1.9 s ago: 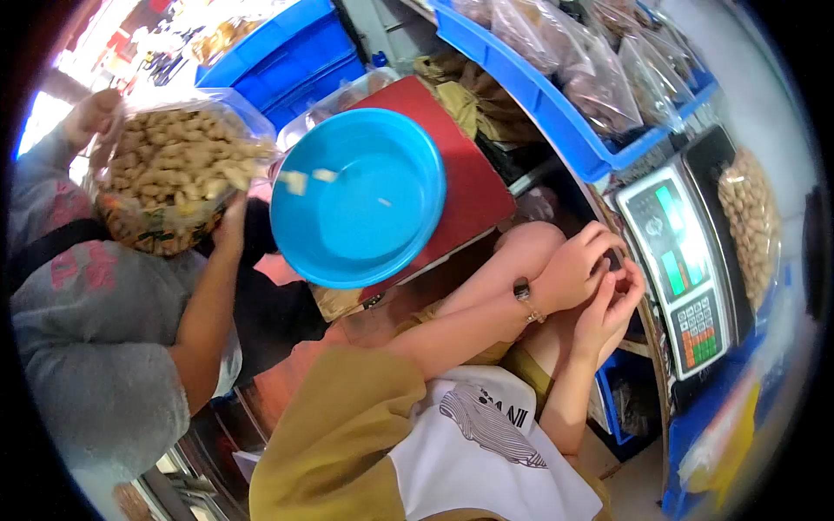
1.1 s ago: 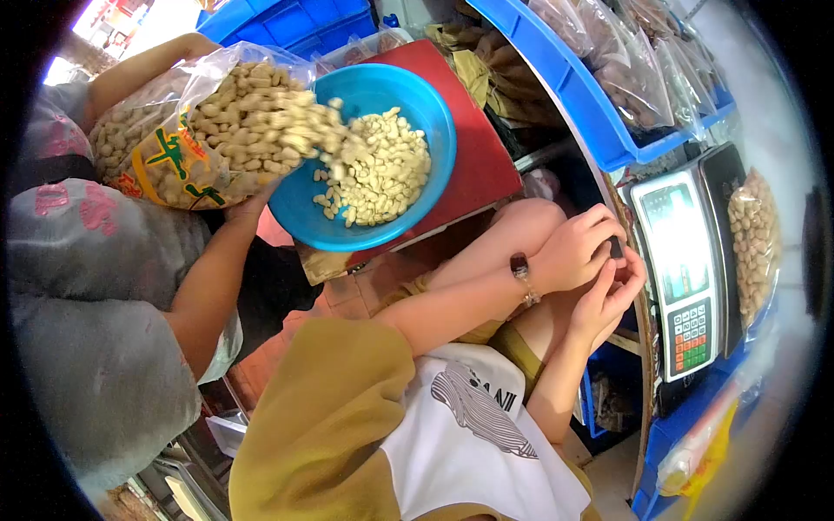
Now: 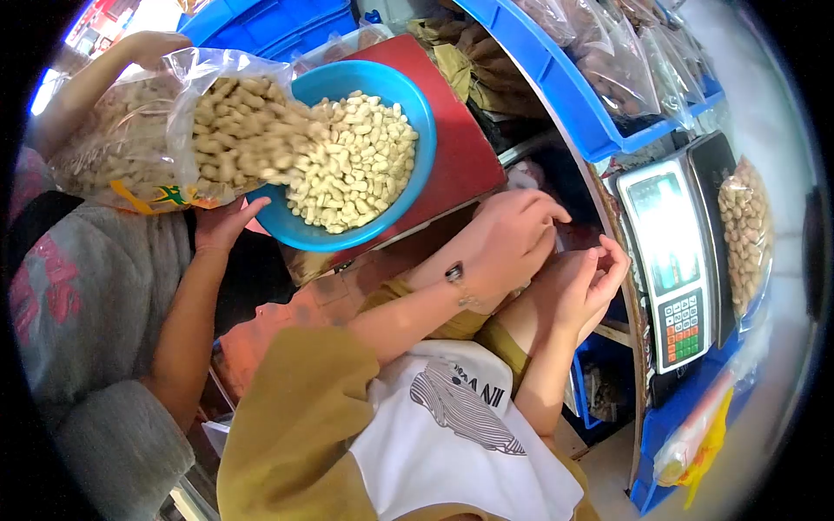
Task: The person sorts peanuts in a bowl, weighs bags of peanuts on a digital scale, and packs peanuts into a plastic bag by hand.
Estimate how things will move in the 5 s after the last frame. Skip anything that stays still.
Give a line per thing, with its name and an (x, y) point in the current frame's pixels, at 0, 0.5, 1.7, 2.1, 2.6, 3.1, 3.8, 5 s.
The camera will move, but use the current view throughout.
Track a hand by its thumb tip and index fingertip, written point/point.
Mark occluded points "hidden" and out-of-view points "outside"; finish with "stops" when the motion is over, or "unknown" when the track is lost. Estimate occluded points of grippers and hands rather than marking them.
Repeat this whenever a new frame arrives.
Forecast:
left hand: (549, 229)/(561, 220) (452, 249)/(458, 238) (363, 200)/(362, 184) (355, 172)/(351, 164) (345, 193)/(341, 179) (291, 162)/(287, 154) (274, 136)/(274, 130) (301, 211)/(274, 200)
right hand: (592, 249)/(604, 236) (560, 233)/(568, 220) (546, 228)/(546, 219) (546, 229)/(546, 219) (538, 226)/(537, 217) (326, 161)/(320, 128) (330, 137)/(326, 116) (368, 161)/(369, 142)

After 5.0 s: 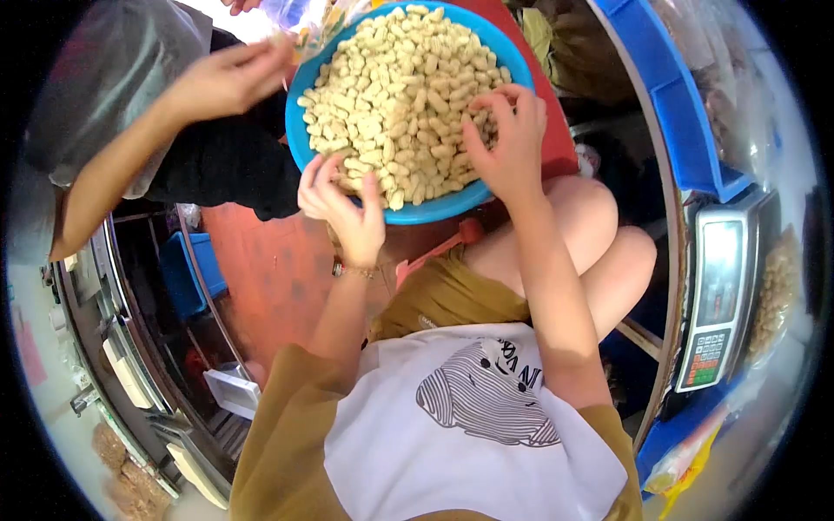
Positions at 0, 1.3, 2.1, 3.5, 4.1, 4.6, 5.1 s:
handful of peanuts: hidden hidden hidden (576, 150) (695, 387) (691, 398) (716, 417)
left hand: (370, 174)/(335, 156) (398, 169)/(377, 135) (410, 155)/(410, 132) (496, 99)/(525, 73) (720, 342)/(727, 350) (708, 368)/(713, 382) (739, 380)/(733, 388)
right hand: (467, 128)/(474, 107) (410, 104)/(416, 104) (443, 144)/(469, 97) (606, 109)/(586, 110) (711, 409)/(723, 378) (696, 390)/(696, 395) (732, 413)/(724, 414)

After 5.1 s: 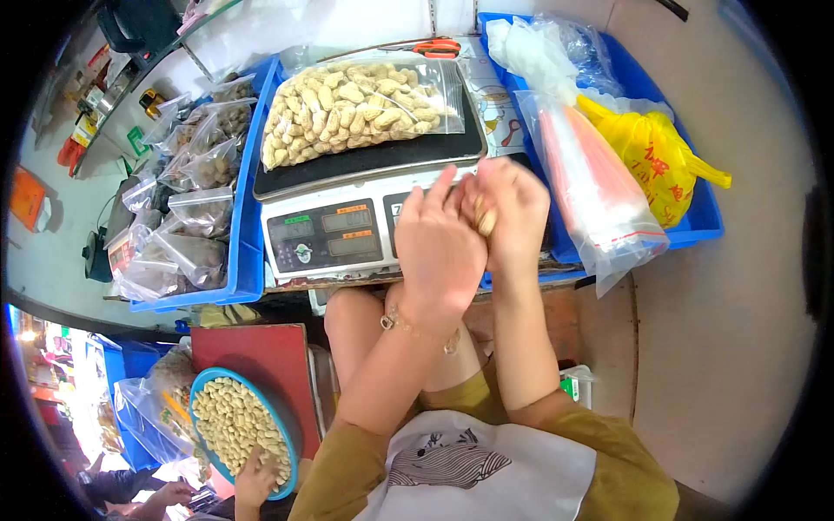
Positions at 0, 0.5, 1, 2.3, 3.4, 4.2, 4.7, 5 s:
handful of peanuts: (483, 215) (467, 90) hidden hidden hidden hidden hidden hidden
left hand: (420, 184)/(459, 165) (432, 152)/(435, 140) (411, 174)/(421, 165) (431, 115)/(449, 120) (418, 168)/(431, 145) (296, 303)/(292, 298) (289, 299)/(284, 294) (292, 295)/(288, 292)
right hand: (482, 170)/(485, 191) (477, 55)/(473, 70) (456, 68)/(438, 60) (439, 34)/(429, 44) (518, 103)/(518, 82) (491, 103)/(490, 90) (490, 101)/(493, 93) (502, 116)/(505, 121)

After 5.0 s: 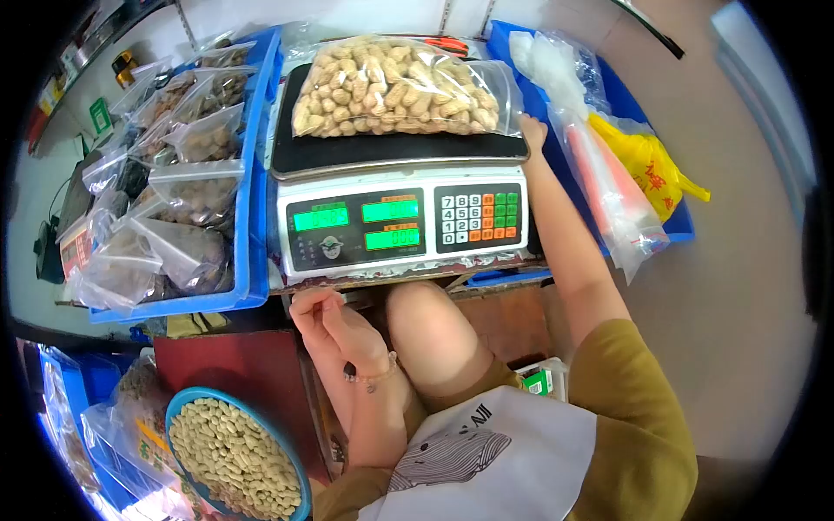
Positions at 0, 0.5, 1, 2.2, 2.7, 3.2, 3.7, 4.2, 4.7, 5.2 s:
clear zip bag of peanuts: (401, 90) (401, 90) (401, 90) (384, 90) (385, 90) (386, 89) (383, 95) stops
left hand: (327, 298)/(324, 295) (335, 291)/(334, 288) (334, 287)/(334, 284) (341, 280)/(337, 275) (345, 278)/(342, 271) (345, 278)/(343, 272) (346, 280)/(345, 273) (312, 393)/(308, 389) (272, 465)/(264, 462) (276, 479)/(253, 482)
right hand: (512, 121)/(513, 126) (521, 112)/(526, 110) (491, 91)/(492, 80) (438, 68)/(441, 60) (447, 73)/(444, 65) (454, 84)/(440, 63) (538, 123)/(522, 110) (391, 343)/(395, 321) (310, 413)/(298, 405) (315, 413)/(302, 405)

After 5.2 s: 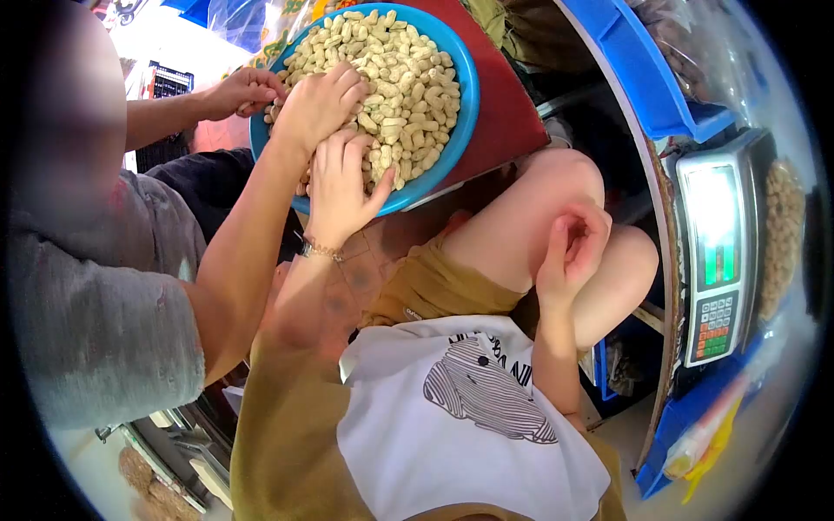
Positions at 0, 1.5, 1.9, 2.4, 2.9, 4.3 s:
handful of peanuts: hidden (346, 133) (620, 282) (695, 368) (711, 389) (762, 343)
left hand: (388, 170)/(371, 141) (333, 97)/(340, 104) (633, 236)/(660, 245) (722, 338)/(738, 332) (725, 395)/(734, 372) unknown
right hand: (559, 220)/(571, 203) (528, 229)/(532, 213) (662, 311)/(675, 278) (705, 422)/(731, 397) (697, 407)/(720, 393) (761, 362)/(769, 354)

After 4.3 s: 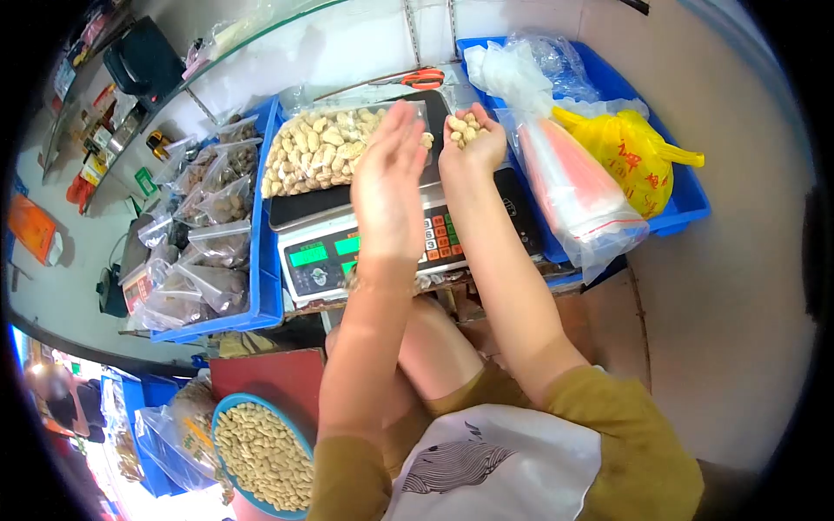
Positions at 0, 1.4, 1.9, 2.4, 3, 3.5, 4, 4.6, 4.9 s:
clear zip bag of peanuts: (332, 150) (308, 129) (275, 155) (279, 142) (264, 150) (305, 147) (335, 148) (346, 146) (346, 146)
left hand: (386, 129)/(401, 105) (257, 51)/(262, 56) (192, 126)/(199, 135) (187, 122)/(205, 115) (262, 132)/(204, 128) (336, 142)/(324, 102) (405, 173)/(394, 138) (449, 258)/(447, 228) (459, 294)/(461, 288)
right hand: (486, 119)/(475, 106) (282, 57)/(292, 49) (195, 97)/(201, 89) (247, 79)/(249, 67) (213, 26)/(235, 63) (330, 55)/(330, 64) (400, 90)/(383, 96) (433, 97)/(421, 95) (452, 87)/(443, 84)

